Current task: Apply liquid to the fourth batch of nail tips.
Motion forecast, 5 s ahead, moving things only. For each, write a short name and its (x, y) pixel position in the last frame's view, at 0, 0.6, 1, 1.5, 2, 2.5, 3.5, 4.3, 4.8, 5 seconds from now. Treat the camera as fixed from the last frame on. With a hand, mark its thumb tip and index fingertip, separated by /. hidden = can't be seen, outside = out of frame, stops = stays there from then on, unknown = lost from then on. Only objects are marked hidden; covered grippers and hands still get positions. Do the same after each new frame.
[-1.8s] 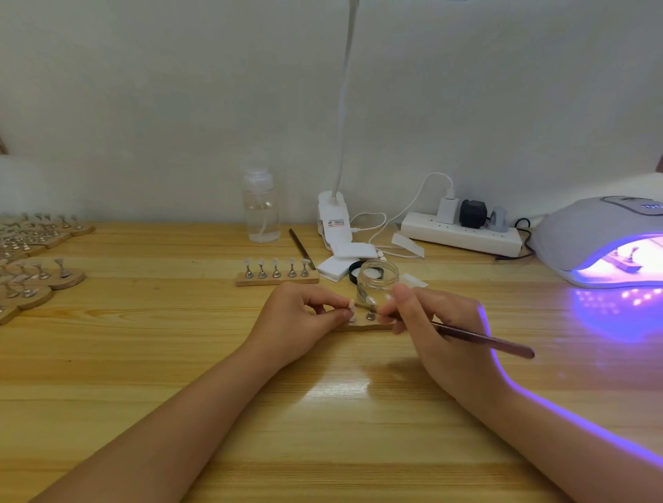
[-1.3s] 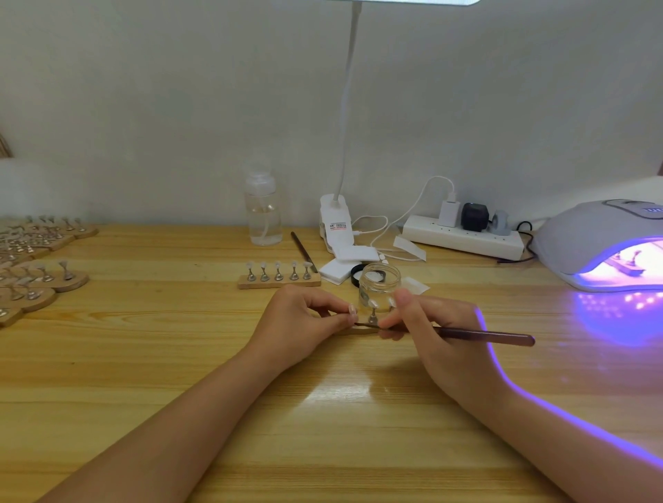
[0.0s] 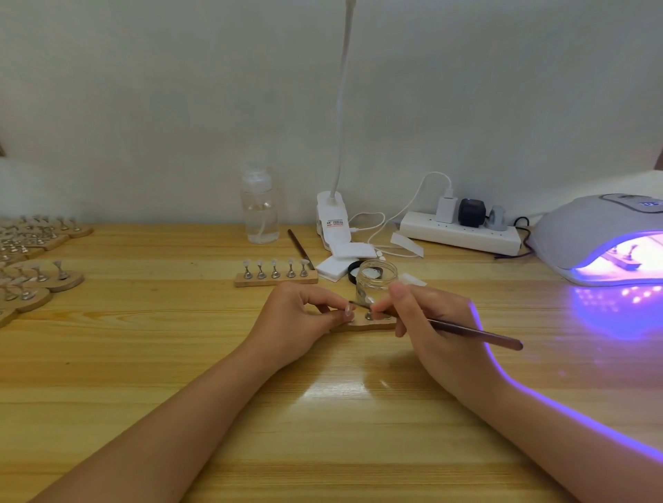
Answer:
left hand: (355, 316)/(359, 308) (356, 314)/(359, 304) (355, 312)/(359, 305) (353, 312)/(345, 311) (353, 312)/(346, 313) (355, 317)/(350, 304) stops
right hand: (382, 276)/(368, 309) (387, 279)/(370, 306) (388, 278)/(370, 314) (390, 279)/(373, 303) (383, 286)/(364, 314) (391, 278)/(372, 304) (388, 287)/(366, 309) (389, 291)/(366, 315) (392, 289)/(368, 317) (387, 283)/(367, 312)

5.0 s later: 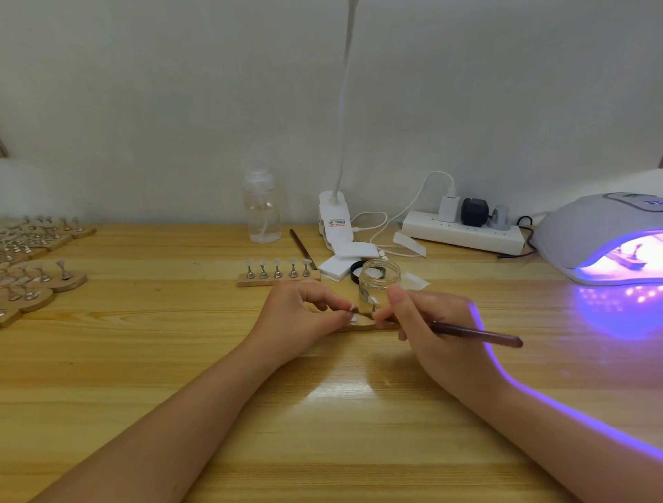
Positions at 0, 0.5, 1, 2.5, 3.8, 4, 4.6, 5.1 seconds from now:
brown-handled nail brush: (437, 327) (437, 326) (460, 316) (462, 226) (477, 221) (458, 281) (455, 299) (458, 310)
nail tip on metal stand: (352, 310) (352, 310) (357, 309) (360, 307) (358, 284) (355, 280) (351, 281) (356, 283)
left hand: (354, 314)/(356, 307) (357, 315)/(358, 308) (367, 317)/(360, 310) (367, 317)/(363, 312) (357, 295)/(367, 285) (354, 290)/(366, 279) (353, 288)/(364, 273) (349, 288)/(362, 273)
right hand: (391, 283)/(370, 312) (390, 282)/(368, 310) (417, 271)/(390, 303) (415, 204)/(435, 235) (443, 183)/(439, 225) (408, 235)/(396, 248) (415, 247)/(381, 277) (417, 259)/(383, 285)

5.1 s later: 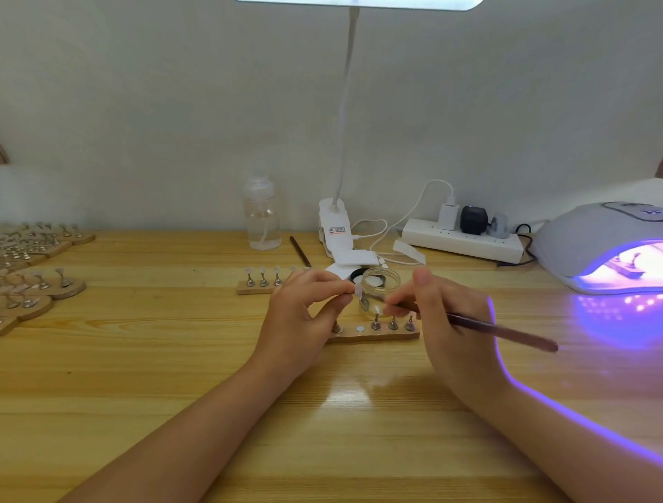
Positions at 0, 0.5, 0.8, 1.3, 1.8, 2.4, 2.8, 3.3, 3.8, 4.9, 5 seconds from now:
brown-handled nail brush: (459, 320) (463, 312) (458, 308) (458, 308) (456, 304) (449, 318) (442, 316) (442, 315) (431, 324) (438, 319) (452, 321)
left hand: (349, 297)/(363, 282) (349, 294)/(361, 280) (351, 295)/(361, 282) (353, 294)/(362, 281) (351, 292)/(359, 279) (352, 294)/(354, 286) stops
right hand: (418, 270)/(384, 295) (420, 263)/(385, 294) (416, 261)/(383, 290) (412, 257)/(381, 294) (419, 255)/(387, 278) (410, 267)/(375, 292) (392, 268)/(370, 299) (392, 258)/(371, 300) (371, 280)/(371, 287) (405, 271)/(372, 302) (415, 269)/(380, 307)

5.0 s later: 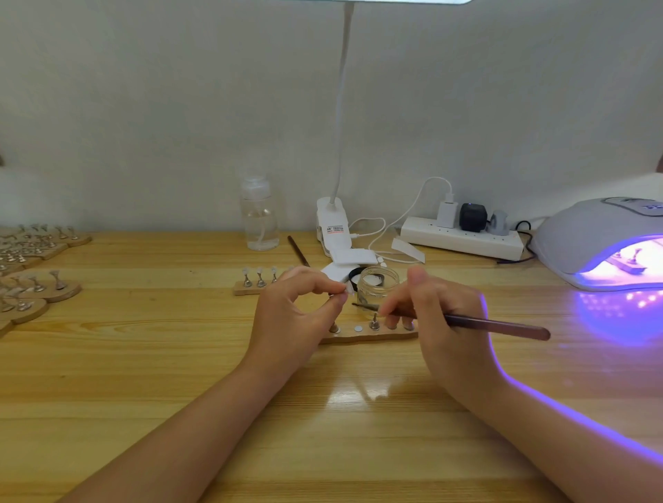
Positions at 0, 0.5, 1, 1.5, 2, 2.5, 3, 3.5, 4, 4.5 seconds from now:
brown-handled nail brush: (451, 319) (449, 319) (446, 317) (448, 308) (444, 313) (434, 313) (447, 309) (450, 307) (443, 309) (438, 311)
nail tip on metal stand: (347, 290) (346, 290) (347, 286) (342, 280) (343, 283) (339, 279) (343, 279) (347, 283) stops
left hand: (346, 296)/(350, 288) (344, 294)/(349, 288) (348, 291)/(352, 283) (346, 290)/(350, 276) (347, 289)/(354, 276) (344, 286)/(350, 274) (344, 287)/(353, 270) (345, 291)/(355, 276) stops
right hand: (412, 267)/(377, 306) (411, 265)/(376, 305) (406, 266)/(370, 305) (420, 255)/(380, 280) (403, 262)/(373, 303) (385, 266)/(364, 298) (410, 259)/(375, 293) (409, 256)/(375, 301) (402, 258)/(373, 307) (406, 260)/(375, 291)

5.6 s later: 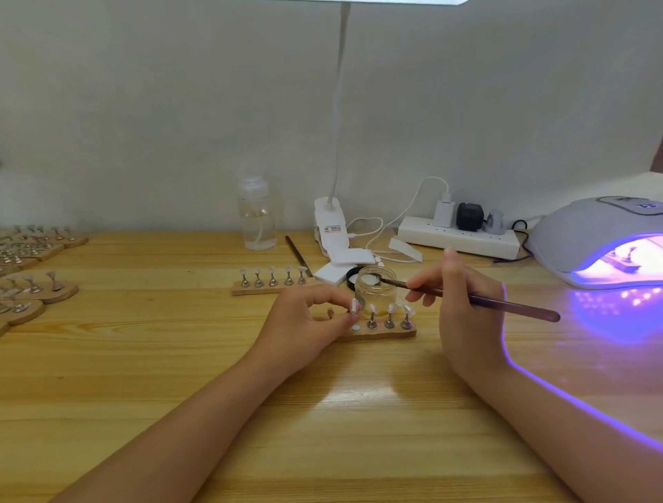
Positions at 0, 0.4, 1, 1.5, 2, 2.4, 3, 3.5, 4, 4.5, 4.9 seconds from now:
brown-handled nail brush: (466, 298) (464, 295) (464, 296) (450, 306) (446, 307) (454, 298) (415, 234) (420, 229) (453, 227) (451, 283) (442, 312)
nail tip on metal stand: (354, 309) (353, 315) (354, 317) (346, 318) (341, 319) stops
nail tip on metal stand: (372, 317) (372, 317) (372, 317) (366, 319) (361, 317) (363, 320) (361, 305) (361, 298) (360, 296) (354, 294) (353, 293)
left hand: (361, 313)/(367, 310) (366, 321)/(363, 299) (372, 327)/(364, 289) (364, 334)/(362, 306) (377, 327)/(366, 321) (371, 323)/(369, 324) (370, 312)/(371, 308) (369, 308)/(369, 299) (363, 307)/(367, 296) (356, 302)/(362, 294) (352, 298)/(363, 284)
right hand: (447, 248)/(409, 278) (451, 251)/(410, 280) (444, 251)/(407, 280) (423, 260)/(391, 288) (417, 263)/(388, 291) (416, 251)/(397, 274) (368, 219)/(393, 251) (392, 202)/(403, 242) (437, 201)/(428, 237) (414, 227)/(387, 257) (398, 260)/(374, 294)

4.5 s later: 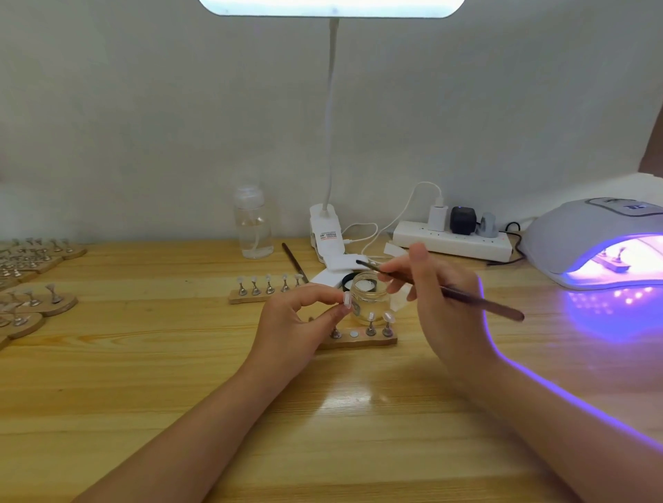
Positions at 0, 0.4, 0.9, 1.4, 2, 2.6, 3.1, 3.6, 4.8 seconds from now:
brown-handled nail brush: (440, 289) (433, 318) (437, 319) (443, 317) (434, 319) (446, 316) (426, 333) (422, 331) (435, 325)
left hand: (351, 308)/(356, 301) (347, 305)/(356, 292) (348, 305)/(354, 290) (347, 303)/(352, 287) (346, 302)/(353, 291) (346, 298)/(346, 294) (342, 300)/(343, 292) (342, 302)/(345, 296) (344, 300)/(344, 298)
right hand: (404, 236)/(378, 265) (389, 268)/(367, 301) (396, 268)/(370, 301) (400, 267)/(371, 305) (394, 268)/(367, 300) (410, 266)/(377, 302) (379, 281)/(361, 309) (376, 280)/(359, 305) (386, 274)/(367, 314)

